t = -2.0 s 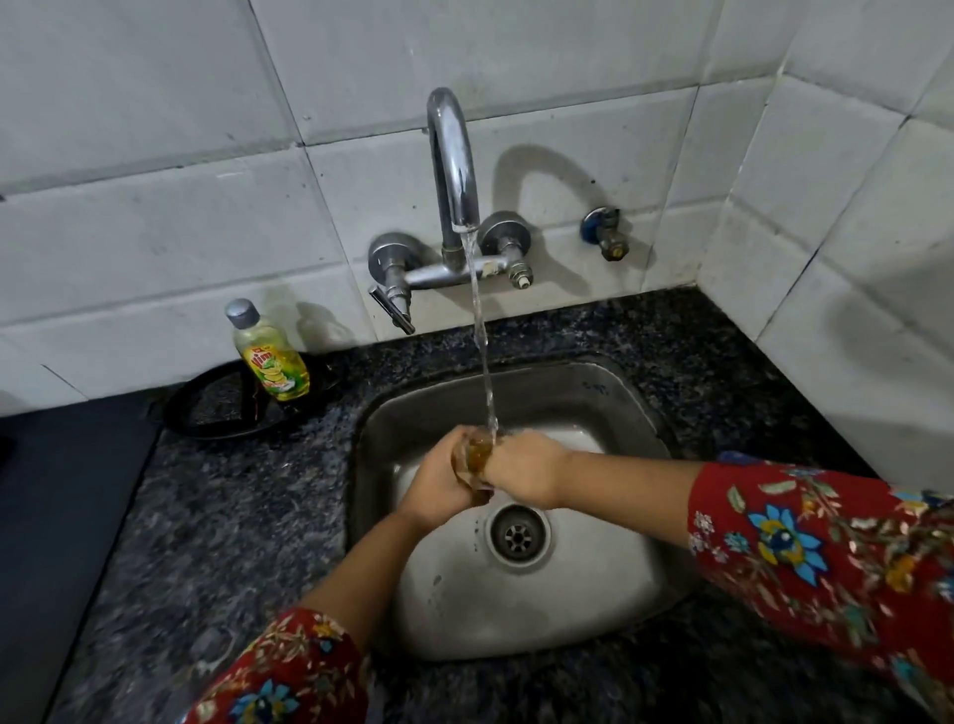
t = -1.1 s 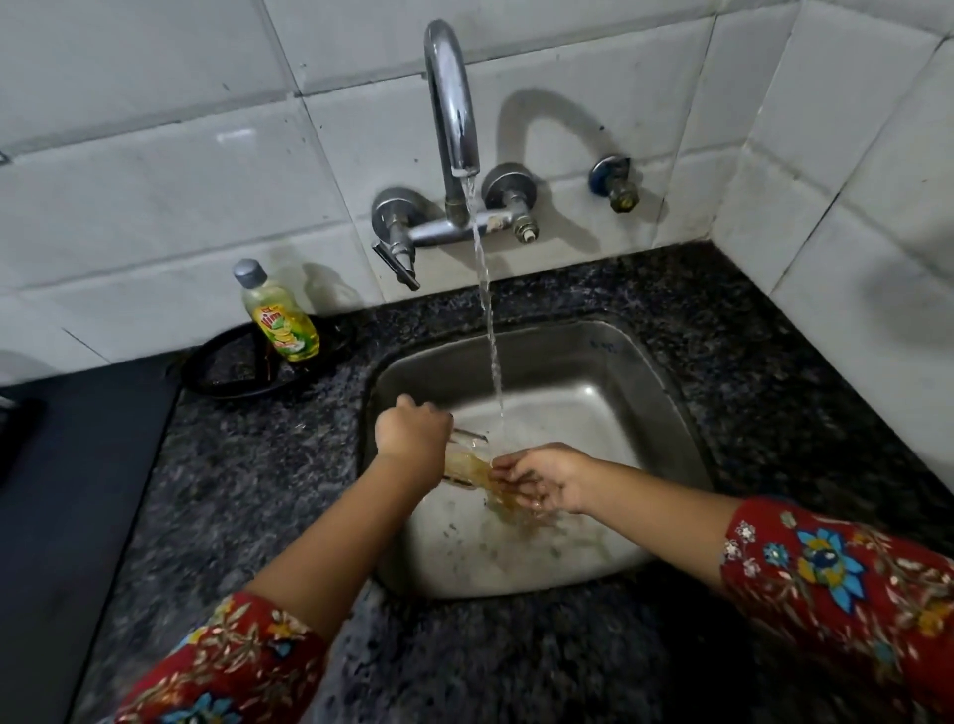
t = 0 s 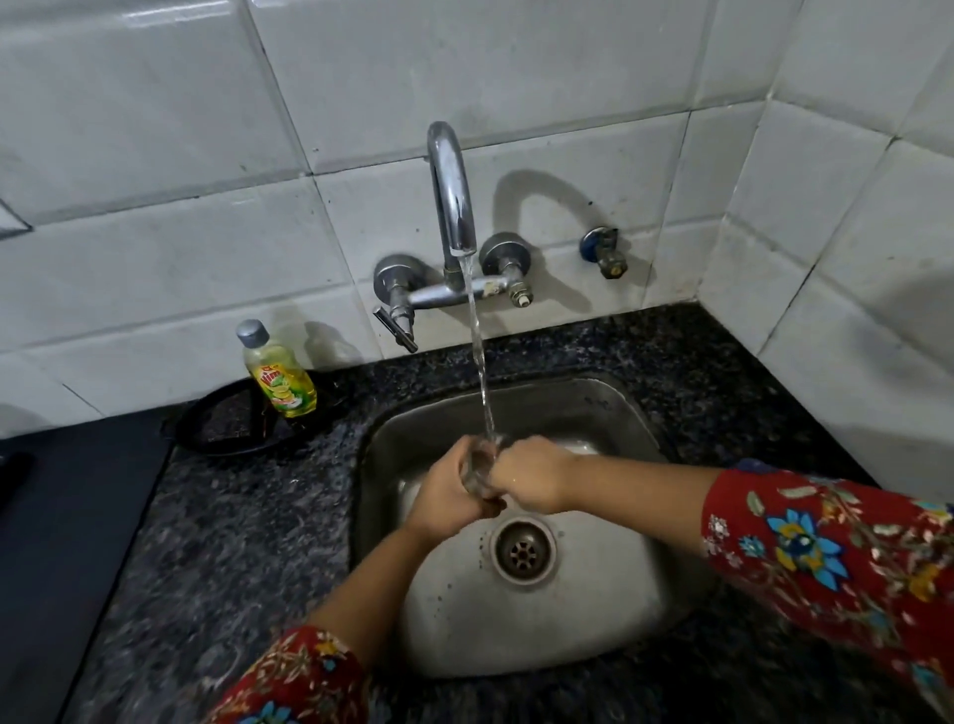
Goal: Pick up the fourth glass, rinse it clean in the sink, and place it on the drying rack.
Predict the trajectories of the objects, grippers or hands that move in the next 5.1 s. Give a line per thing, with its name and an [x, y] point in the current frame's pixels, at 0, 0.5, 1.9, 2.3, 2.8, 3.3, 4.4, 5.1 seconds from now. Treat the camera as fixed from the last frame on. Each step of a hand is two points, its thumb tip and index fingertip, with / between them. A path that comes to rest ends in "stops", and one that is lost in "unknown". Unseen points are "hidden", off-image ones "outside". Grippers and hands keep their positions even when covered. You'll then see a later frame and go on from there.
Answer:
clear drinking glass: [477, 469] [476, 470] [488, 461] [482, 447] [481, 443] [472, 452] [479, 490] [479, 421]
left hand: [503, 505]/[502, 459] [497, 501]/[496, 454] [518, 482]/[507, 452] [510, 482]/[498, 447] [509, 459]/[494, 425] [508, 467]/[505, 431] [512, 469]/[492, 423] [458, 383]/[496, 396]
right hand: [507, 483]/[498, 488] [504, 487]/[498, 488] [484, 416]/[495, 427] [486, 420]/[492, 439] [477, 406]/[485, 426] [478, 400]/[478, 429] [463, 393]/[468, 435] [491, 373]/[469, 384]

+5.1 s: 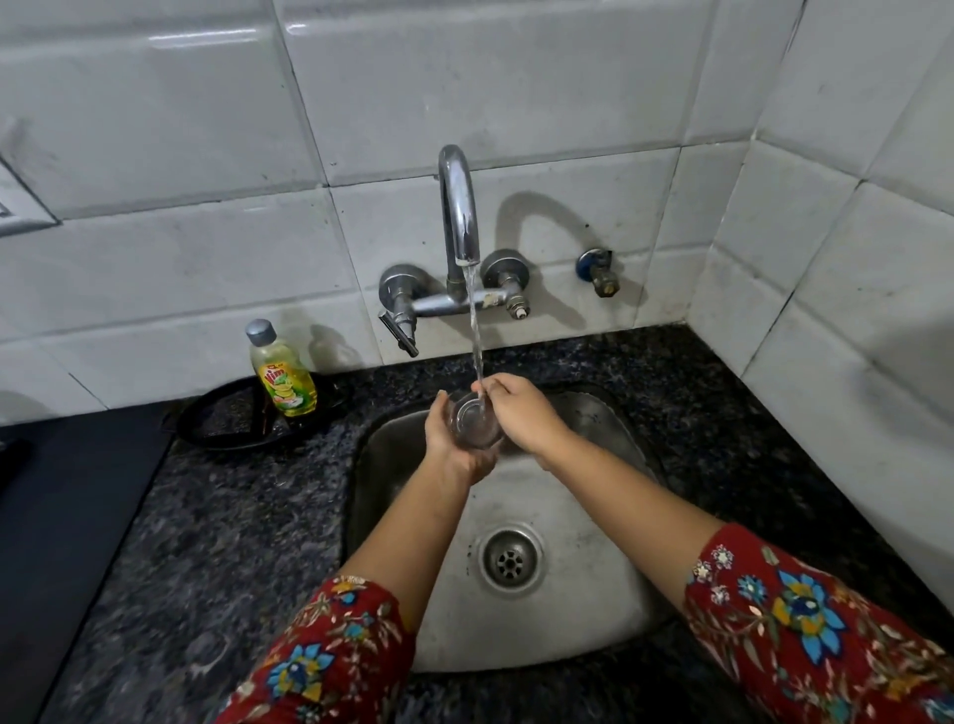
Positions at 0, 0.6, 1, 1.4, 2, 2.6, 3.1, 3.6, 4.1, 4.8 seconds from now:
clear drinking glass: [474, 424] [463, 427] [463, 427] [481, 440] [479, 438] [492, 459] [488, 458] [500, 454] [510, 451] [522, 442]
left hand: [456, 387]/[491, 401] [478, 386]/[481, 408] [471, 394]/[495, 416] [469, 393]/[501, 417] [481, 400]/[485, 411] [482, 393]/[502, 411] [407, 328]/[381, 319] [424, 340]/[394, 314] [455, 424]/[454, 406] [475, 443]/[472, 430]
right hand: [488, 378]/[466, 388] [469, 486]/[484, 419] [455, 464]/[459, 459] [469, 465]/[480, 456] [481, 492]/[505, 433] [466, 492]/[467, 464] [471, 493]/[479, 446] [483, 490]/[495, 445] [507, 485]/[514, 423] [498, 471]/[518, 404]

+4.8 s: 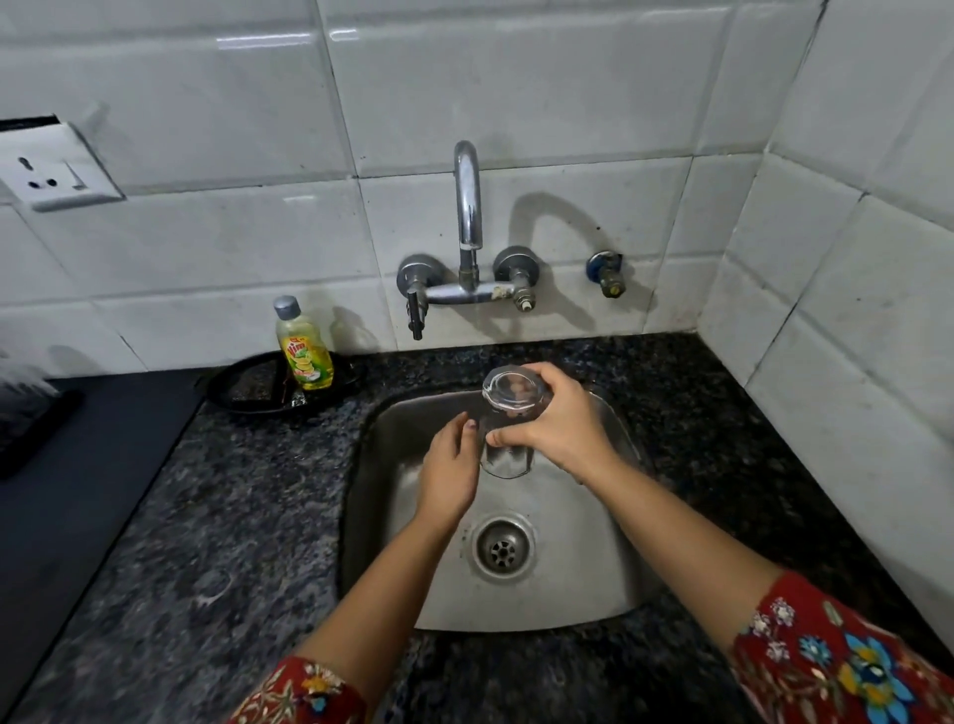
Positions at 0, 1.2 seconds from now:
clear drinking glass: [510, 418] [0, 382]
left hand: [469, 419]/[470, 410] outside
right hand: [485, 442]/[510, 383] outside/[10, 371]

